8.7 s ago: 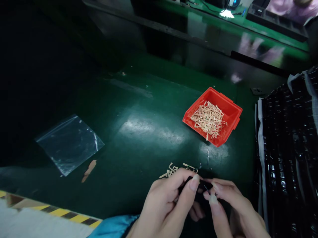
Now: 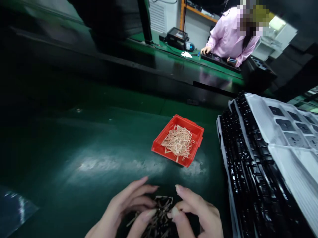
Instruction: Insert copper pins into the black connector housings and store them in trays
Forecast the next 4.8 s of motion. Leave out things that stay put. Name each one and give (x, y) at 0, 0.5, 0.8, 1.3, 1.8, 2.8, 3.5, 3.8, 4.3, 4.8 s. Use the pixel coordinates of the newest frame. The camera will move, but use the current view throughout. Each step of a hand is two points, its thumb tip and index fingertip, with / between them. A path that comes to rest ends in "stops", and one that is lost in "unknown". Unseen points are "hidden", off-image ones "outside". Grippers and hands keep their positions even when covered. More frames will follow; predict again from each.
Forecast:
black connector housing: hidden hidden hidden (307, 160) (179, 215) (174, 212) (179, 210) (168, 202) (164, 211) (164, 215)
right hand: (179, 209)/(177, 189) (202, 212)/(199, 190) (206, 207)/(203, 186) (204, 213)/(199, 196) (207, 220)/(204, 202) unknown

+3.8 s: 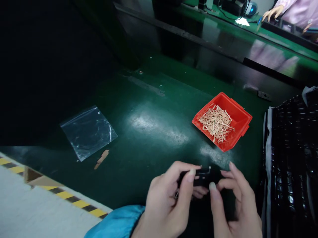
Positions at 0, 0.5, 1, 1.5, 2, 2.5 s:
black connector housing: (203, 177) (203, 185) (201, 188) (202, 189) (208, 194) (216, 200)
left hand: (193, 168)/(200, 172) (200, 167)/(203, 185) (204, 170)/(199, 185) (211, 177)/(199, 188) (200, 188)/(207, 193) (213, 199)/(214, 206)

